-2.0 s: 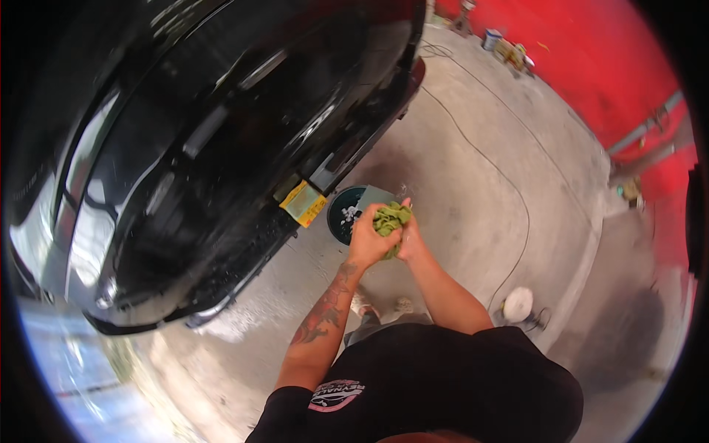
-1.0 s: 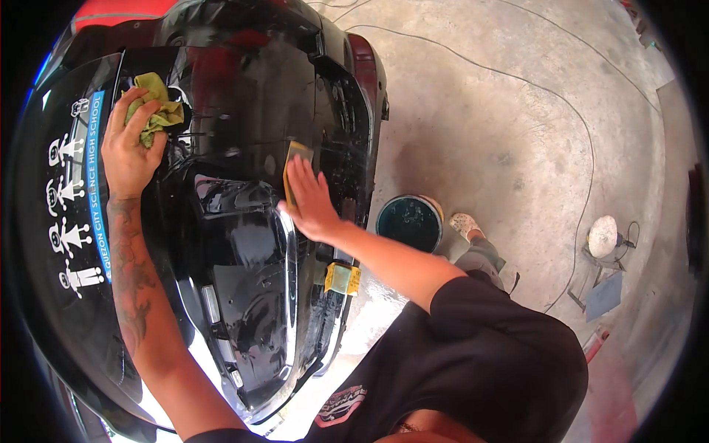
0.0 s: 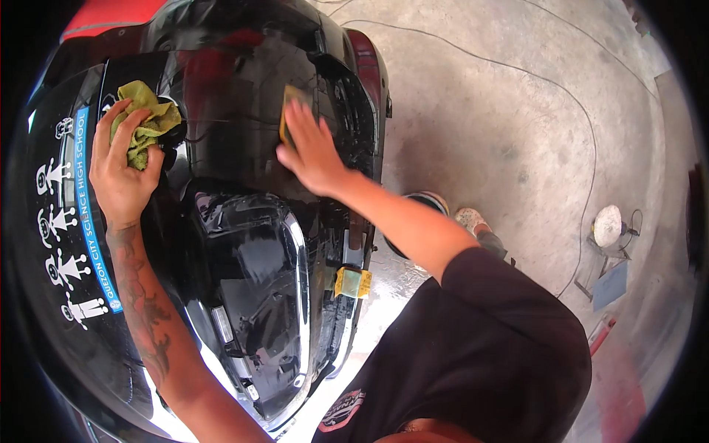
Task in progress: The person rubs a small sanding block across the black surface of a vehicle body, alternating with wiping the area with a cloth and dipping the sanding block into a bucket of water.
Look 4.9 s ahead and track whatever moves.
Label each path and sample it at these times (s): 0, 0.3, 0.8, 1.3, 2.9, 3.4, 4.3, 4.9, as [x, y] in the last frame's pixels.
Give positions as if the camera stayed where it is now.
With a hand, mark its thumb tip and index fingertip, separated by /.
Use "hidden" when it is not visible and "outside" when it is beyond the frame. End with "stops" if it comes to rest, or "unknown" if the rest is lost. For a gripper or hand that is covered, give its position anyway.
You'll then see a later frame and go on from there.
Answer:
grey and yellow sanding block: [294, 115] [300, 196] [299, 209] [303, 205] [303, 94] [294, 87] [293, 106] [294, 97]
right hand: [278, 151]/[290, 105] [291, 224]/[290, 181] [291, 238]/[288, 195] [292, 237]/[293, 194] [283, 131]/[301, 89] [273, 125]/[291, 82] [278, 141]/[291, 96] [276, 128]/[292, 84]

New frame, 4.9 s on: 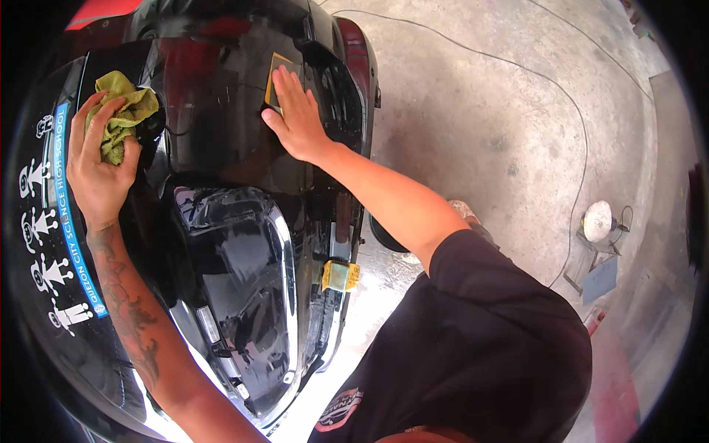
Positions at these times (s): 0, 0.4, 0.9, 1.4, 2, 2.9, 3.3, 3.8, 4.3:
grey and yellow sanding block: [280, 83] [287, 134] [290, 146] [288, 123] [288, 87] [290, 93] [289, 148] [281, 159] [282, 157]
right hand: [261, 115]/[279, 69] [273, 168]/[282, 123] [275, 180]/[284, 135] [270, 158]/[286, 112] [267, 128]/[286, 84] [270, 131]/[290, 86] [272, 185]/[283, 134] [272, 199]/[273, 148] [270, 193]/[273, 143]

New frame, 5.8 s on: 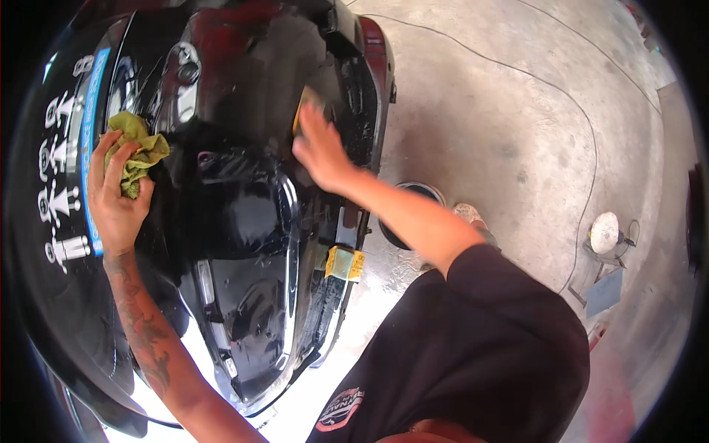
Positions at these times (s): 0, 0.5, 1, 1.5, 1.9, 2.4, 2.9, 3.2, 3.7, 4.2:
green cloth: [136, 152] [140, 223] [139, 217] [137, 208] [144, 218] [150, 226] [150, 226] [147, 232] [145, 221] [139, 209]
grey and yellow sanding block: [307, 112] [344, 167] [260, 240] [253, 186] [256, 186] [260, 179] [286, 226] [278, 186] [287, 211] [274, 225]
left hand: [128, 175]/[127, 140] [146, 233]/[131, 222] [145, 224]/[133, 220] [141, 213]/[128, 207] [149, 221]/[132, 211] [147, 223]/[130, 217] [147, 223]/[130, 216] [148, 224]/[130, 218] [146, 220]/[128, 217] [136, 213]/[123, 198]
right hand: [293, 137]/[302, 102] [330, 153]/[342, 139] [262, 260]/[250, 225] [251, 221]/[237, 189] [260, 222]/[242, 188] [260, 221]/[250, 182] [280, 257]/[272, 220] [266, 224]/[268, 182] [272, 238]/[269, 198] [270, 252]/[256, 216]

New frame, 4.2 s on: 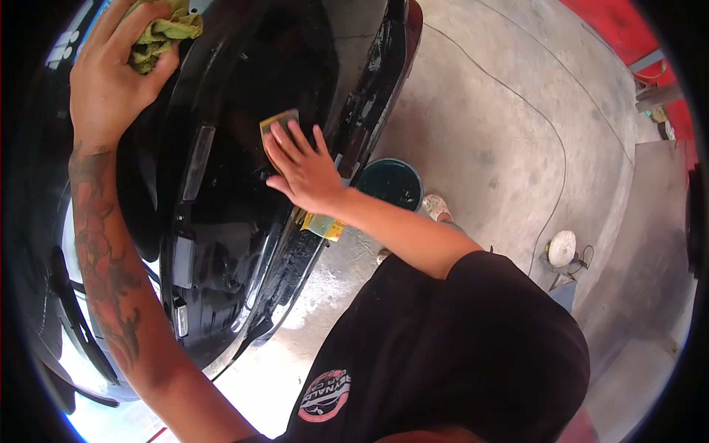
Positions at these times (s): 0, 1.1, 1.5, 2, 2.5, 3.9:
grey and yellow sanding block: [284, 140] [295, 92] [304, 96] [286, 159] [271, 128] [300, 99]
right hand: [266, 173]/[268, 124] [270, 125]/[285, 78] [280, 128]/[290, 84] [274, 186]/[273, 142] [257, 163]/[260, 114] [272, 139]/[291, 97]

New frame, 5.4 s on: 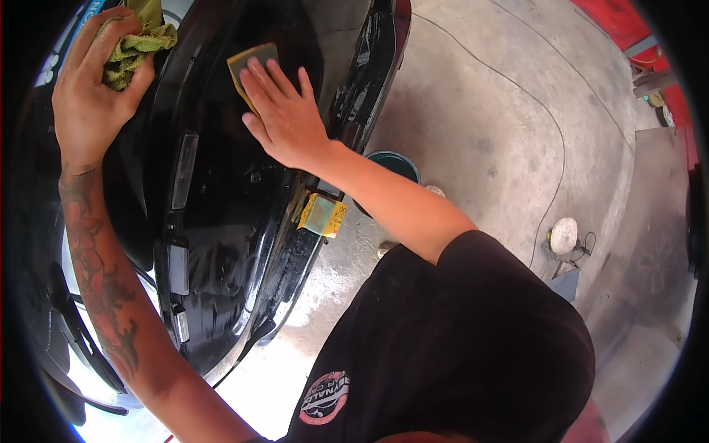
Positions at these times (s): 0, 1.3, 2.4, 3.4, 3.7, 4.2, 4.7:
grey and yellow sanding block: [257, 76] [265, 86] [277, 122] [291, 101] [277, 93] [293, 100] [286, 91]
right hand: [253, 121]/[254, 76] [240, 135]/[252, 86] [260, 154]/[273, 108] [272, 130]/[278, 86] [270, 133]/[264, 92] [283, 133]/[284, 92] [267, 124]/[278, 79]

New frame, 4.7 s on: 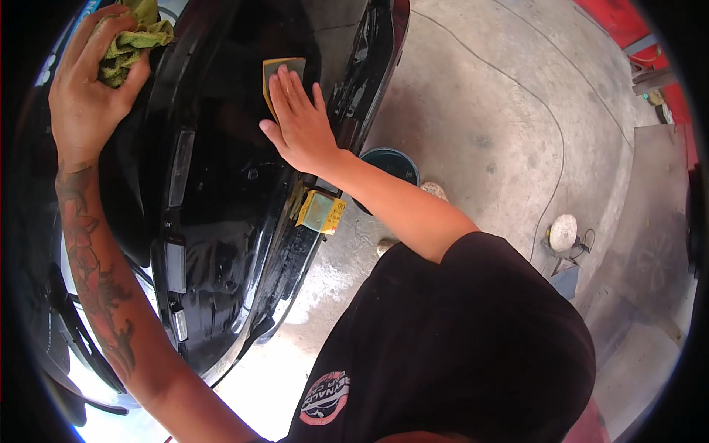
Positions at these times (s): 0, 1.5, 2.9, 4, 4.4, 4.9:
grey and yellow sanding block: [284, 87] [255, 138] [267, 75] [275, 156] [277, 148] [267, 84]
right hand: [264, 121]/[275, 76] [246, 182]/[243, 133] [237, 118]/[257, 65] [263, 191]/[267, 145] [263, 186]/[269, 138] [252, 120]/[259, 74]

